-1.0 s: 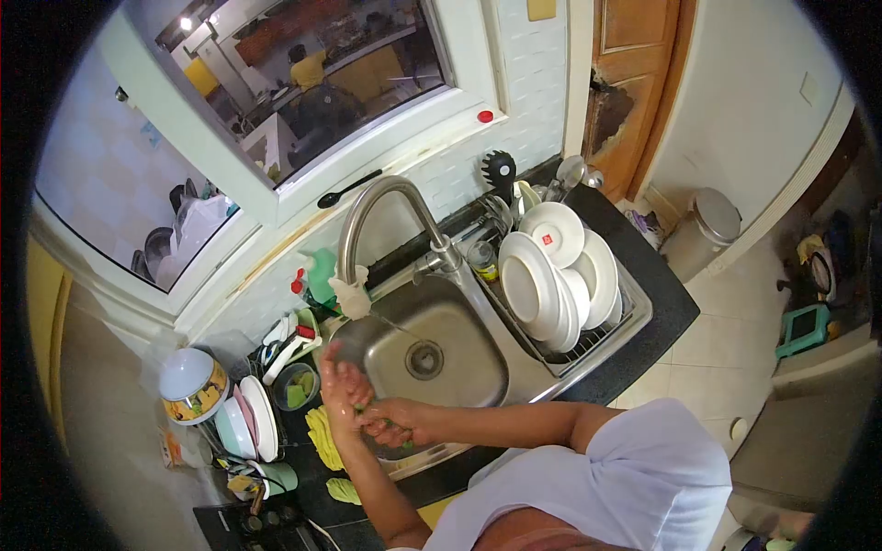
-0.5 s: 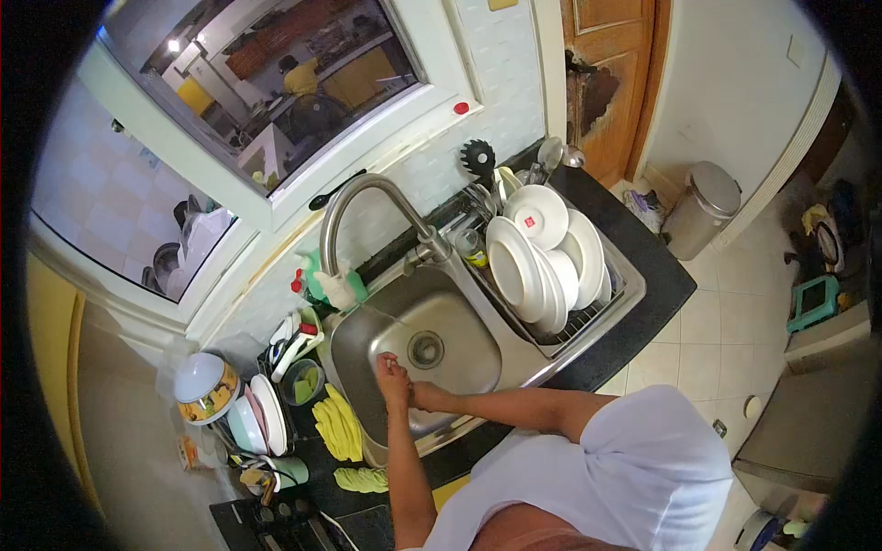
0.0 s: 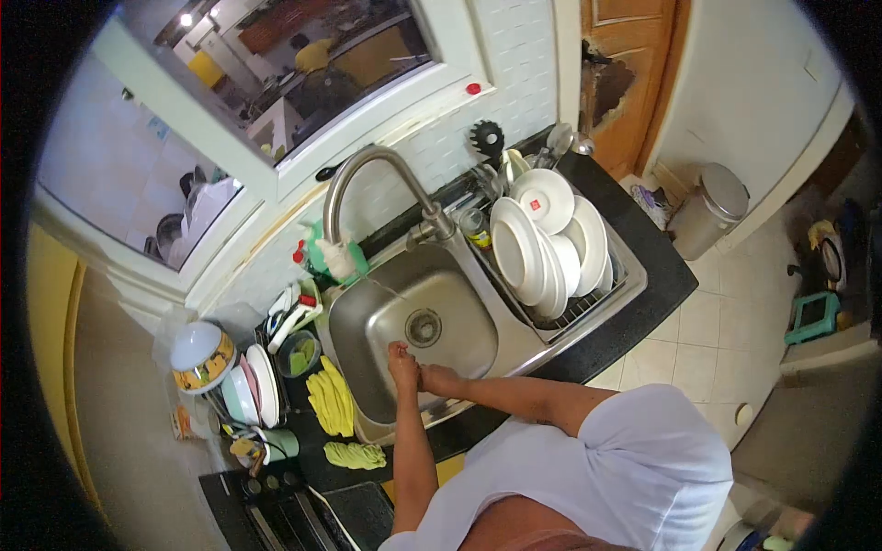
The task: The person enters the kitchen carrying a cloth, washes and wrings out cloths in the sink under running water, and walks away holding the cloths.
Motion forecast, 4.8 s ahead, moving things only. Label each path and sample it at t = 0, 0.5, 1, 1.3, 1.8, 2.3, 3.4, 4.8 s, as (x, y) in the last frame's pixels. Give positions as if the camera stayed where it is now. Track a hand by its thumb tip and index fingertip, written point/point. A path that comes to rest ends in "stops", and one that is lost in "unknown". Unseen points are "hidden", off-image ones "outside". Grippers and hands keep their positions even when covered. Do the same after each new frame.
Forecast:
green cloth: (418, 376) (392, 383) (385, 413) (365, 434) (373, 428) (363, 432) (420, 372) (420, 344)
metal faucet handle: (419, 233) (419, 233) (404, 246) (407, 243) (447, 273) stops
left hand: (404, 348)/(404, 346) (361, 358)/(358, 354) (355, 389)/(352, 385) (334, 411)/(332, 407) (334, 400)/(327, 384) (344, 407)/(340, 391) (409, 346)/(411, 340) (354, 438)/(328, 451)
right hand: (413, 388)/(421, 379) (424, 305)/(422, 284) (400, 259)/(400, 253) (415, 252)/(410, 246) (362, 416)/(357, 419) (360, 437)/(370, 442) (409, 391)/(415, 391) (419, 366)/(416, 345)

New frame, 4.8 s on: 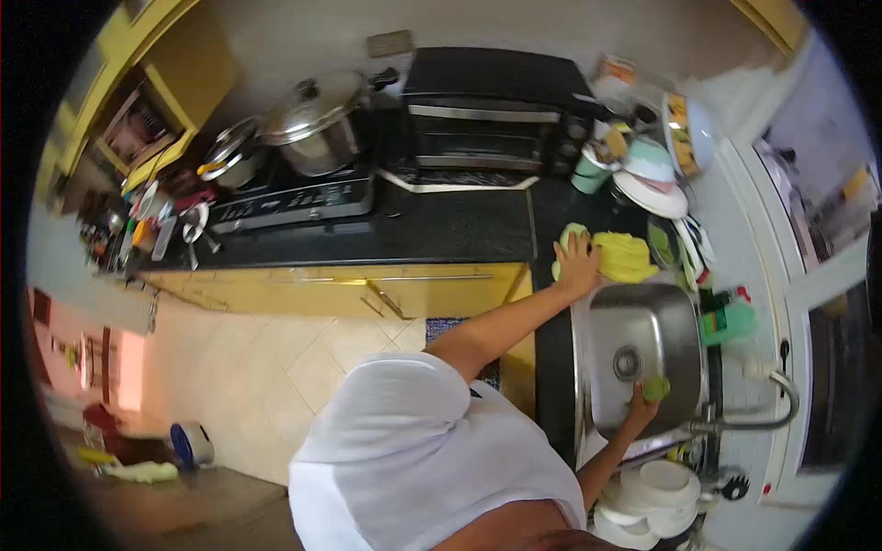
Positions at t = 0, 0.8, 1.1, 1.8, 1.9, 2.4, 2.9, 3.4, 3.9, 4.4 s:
green cloth: (655, 390) (536, 316) (356, 340) (282, 338) (263, 334) (201, 347) (168, 338) (146, 316) (125, 336) (123, 326)
pale lime-green cloth: (569, 248) (426, 276) (330, 367) (247, 444) (249, 448) (250, 458) (196, 449) (158, 416) (166, 416) (115, 389)
left hand: (600, 280)/(597, 244) (388, 271)/(403, 286) (319, 374)/(318, 371) (225, 440)/(231, 437) (230, 445)/(236, 443) (230, 453)/(237, 452) (179, 446)/(184, 454) (144, 411)/(150, 414) (154, 413)/(157, 413) (105, 387)/(108, 390)
right hand: (640, 381)/(651, 382) (522, 315)/(525, 311) (363, 352)/(360, 330) (283, 349)/(287, 339) (266, 345)/(269, 336) (204, 350)/(205, 343) (168, 345)/(173, 338) (146, 322)/(149, 317) (126, 339)/(128, 336) (123, 331)/(126, 327)

